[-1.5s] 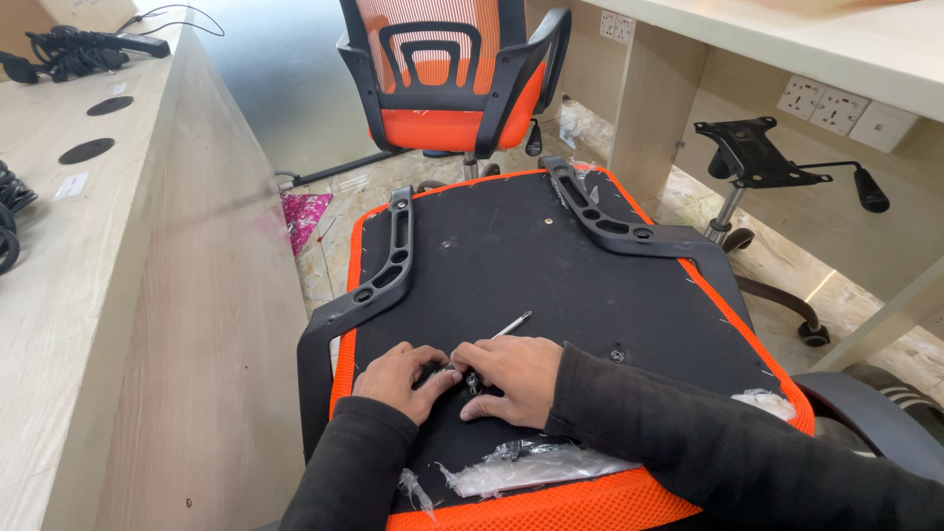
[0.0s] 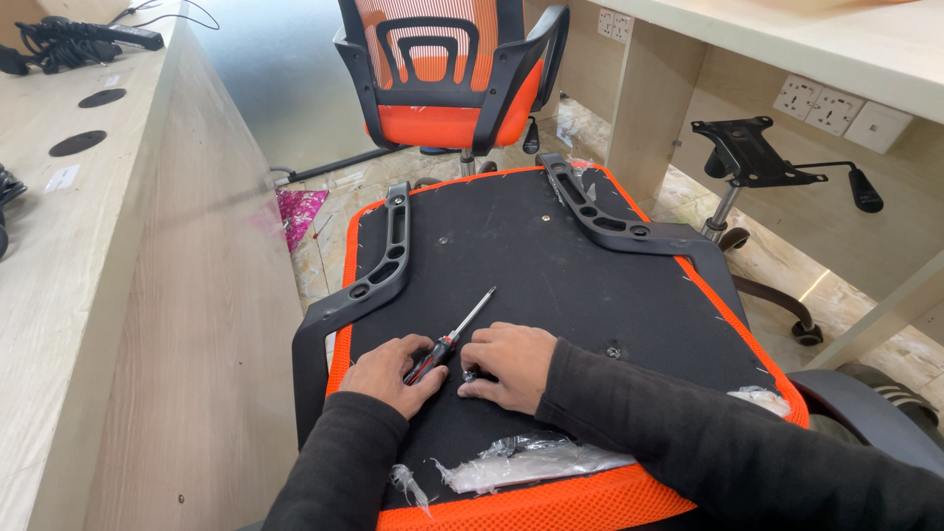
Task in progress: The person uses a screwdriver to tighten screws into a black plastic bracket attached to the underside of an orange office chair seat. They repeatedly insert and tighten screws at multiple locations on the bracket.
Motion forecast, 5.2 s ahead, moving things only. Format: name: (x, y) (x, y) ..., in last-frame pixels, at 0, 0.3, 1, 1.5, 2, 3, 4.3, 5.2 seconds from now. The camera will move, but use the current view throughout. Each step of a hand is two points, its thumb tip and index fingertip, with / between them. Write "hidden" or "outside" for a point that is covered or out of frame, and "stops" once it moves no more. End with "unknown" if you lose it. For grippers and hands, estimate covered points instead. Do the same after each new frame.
left hand: (444, 374)/(428, 348) (443, 373)/(427, 347) (442, 376)/(428, 347) (442, 374)/(428, 349) (443, 373)/(430, 346) (450, 374)/(428, 346) (442, 354)/(429, 352) (424, 309)/(442, 285)
right hand: (465, 395)/(477, 375) (473, 395)/(467, 390) (471, 389)/(445, 372) (471, 389)/(448, 377) (473, 387)/(449, 377) (482, 383)/(447, 385) (476, 398)/(469, 378) (437, 370)/(428, 358)

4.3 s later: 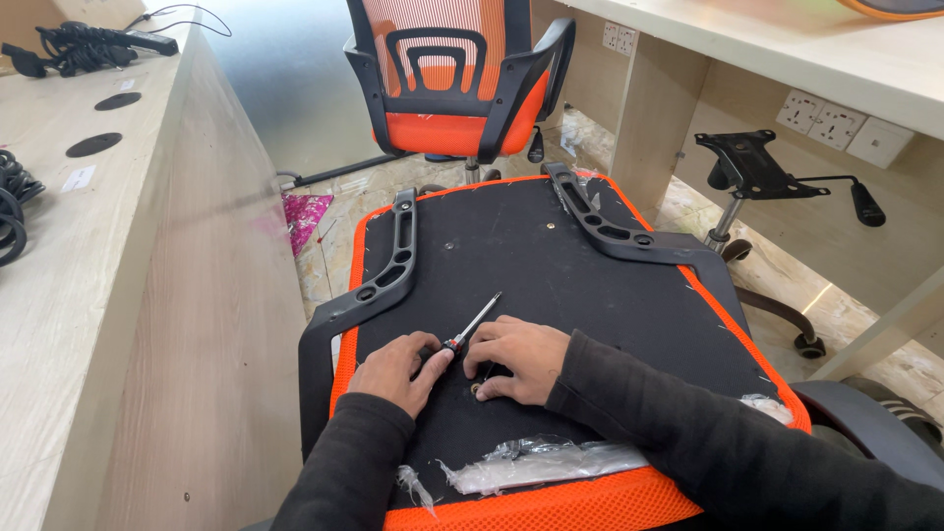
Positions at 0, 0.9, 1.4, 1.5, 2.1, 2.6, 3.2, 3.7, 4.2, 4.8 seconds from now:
metal screw: hidden hidden (452, 369) (451, 386) (463, 401) (475, 384) (484, 362) (483, 380) (467, 383) (475, 379)
left hand: (447, 356)/(434, 353) (432, 310)/(449, 288) (444, 335)/(458, 331) (447, 360)/(461, 340) (450, 403)/(456, 380) (469, 402)/(460, 380) (435, 383)/(448, 362) stops
right hand: (480, 399)/(474, 379) (443, 370)/(434, 358) (461, 378)/(455, 373) (462, 391)/(454, 382) (475, 407)/(466, 398) (484, 389)/(475, 379) (488, 371)/(480, 358) (485, 377)/(475, 373) (474, 394)/(467, 380) (470, 397)/(482, 383)

